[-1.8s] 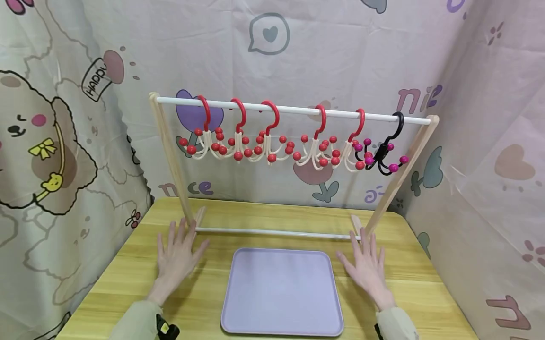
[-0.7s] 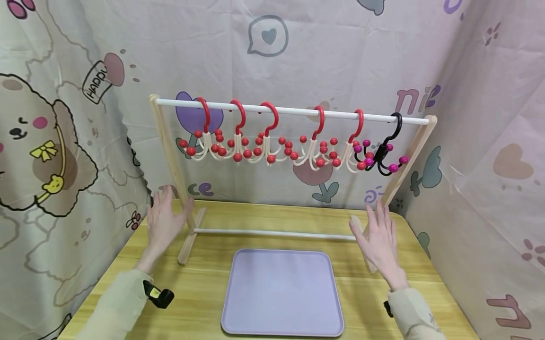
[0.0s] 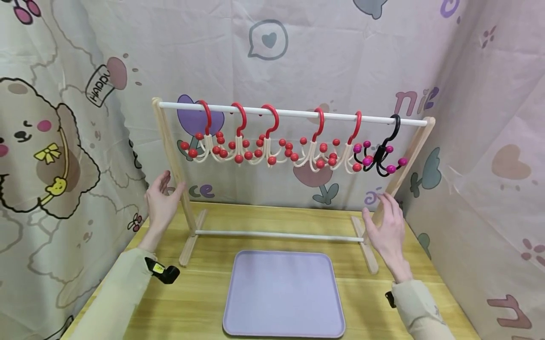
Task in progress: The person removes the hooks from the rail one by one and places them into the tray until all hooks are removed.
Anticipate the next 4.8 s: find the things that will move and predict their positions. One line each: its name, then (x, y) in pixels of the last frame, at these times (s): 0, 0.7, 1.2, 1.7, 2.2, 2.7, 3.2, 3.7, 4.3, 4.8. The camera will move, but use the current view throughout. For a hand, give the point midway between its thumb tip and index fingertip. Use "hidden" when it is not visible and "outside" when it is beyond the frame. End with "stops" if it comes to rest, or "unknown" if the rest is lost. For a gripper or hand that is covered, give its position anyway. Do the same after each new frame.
black hook with magenta beads: (381, 154) (381, 154) (381, 154) (383, 151) (382, 150) (381, 151) (382, 150) (384, 148) (389, 141) (393, 138)
right hand: (369, 204) (385, 182) (389, 159) (393, 133) (391, 133) (396, 131) (395, 132) (398, 131) (406, 125) (413, 124)

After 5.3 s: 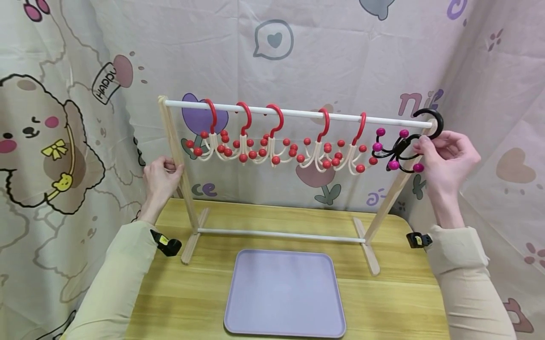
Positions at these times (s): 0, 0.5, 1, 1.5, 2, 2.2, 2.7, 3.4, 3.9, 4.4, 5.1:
black hook with magenta beads: (404, 144) (404, 159) (400, 179) (372, 204) (327, 225) (306, 236) (276, 250) (259, 256) (256, 258) stops
right hand: (427, 134) (428, 149) (422, 172) (388, 200) (336, 223) (312, 231) (279, 244) (261, 251) (256, 254) (255, 250) (273, 225)

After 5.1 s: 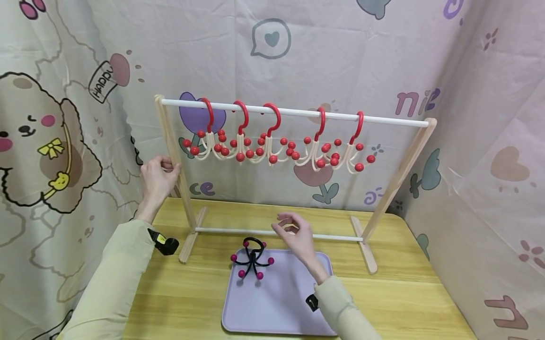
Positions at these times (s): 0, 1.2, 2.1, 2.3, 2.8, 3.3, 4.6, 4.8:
red and cream hook: (350, 150) (350, 150) (350, 149) (351, 149) (351, 149) (354, 148) (369, 148) (366, 155)
right hand: (270, 224) (343, 158) (353, 131) (354, 131) (355, 132) (359, 129) (386, 133) (384, 140)

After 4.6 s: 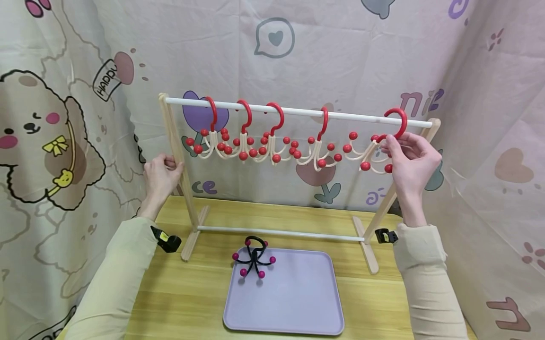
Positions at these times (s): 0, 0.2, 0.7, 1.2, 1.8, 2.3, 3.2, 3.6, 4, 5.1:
red and cream hook: (372, 148) (369, 155) (361, 179) (335, 212) (307, 238) (294, 250) (286, 259) (284, 261) stops
right hand: (390, 132) (388, 140) (377, 168) (344, 203) (314, 230) (299, 243) (291, 253) (289, 255) (288, 256) (292, 249)

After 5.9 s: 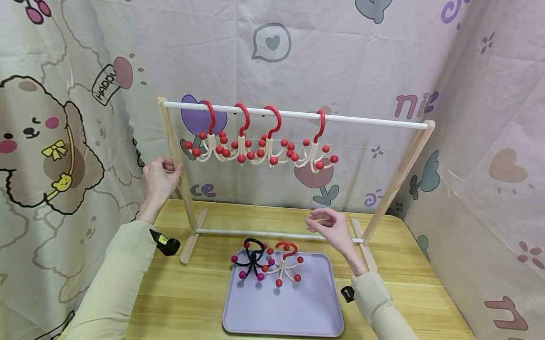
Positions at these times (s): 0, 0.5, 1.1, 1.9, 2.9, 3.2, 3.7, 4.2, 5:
red and cream hook: (314, 150) (314, 150) (314, 150) (315, 149) (318, 146) (318, 143) (323, 151) (328, 177) (327, 224)
right hand: (304, 220) (320, 184) (324, 147) (317, 130) (319, 129) (321, 127) (332, 138) (337, 166) (334, 217)

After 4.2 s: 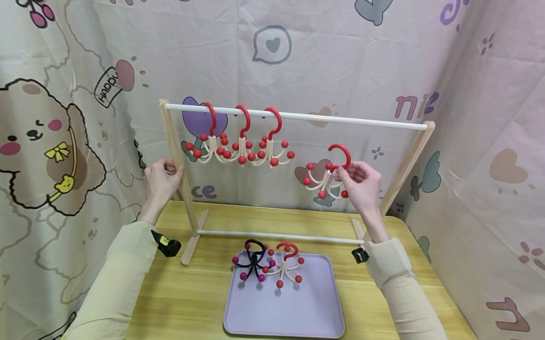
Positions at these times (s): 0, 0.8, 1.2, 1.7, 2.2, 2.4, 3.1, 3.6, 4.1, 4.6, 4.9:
red and cream hook: (329, 178) (328, 225) (323, 243) (322, 254) (319, 263) (319, 264) (317, 268) stops
right hand: (337, 167) (334, 218) (330, 235) (328, 248) (325, 257) (325, 259) (322, 262) (323, 262) (322, 262) (321, 259) (319, 256)

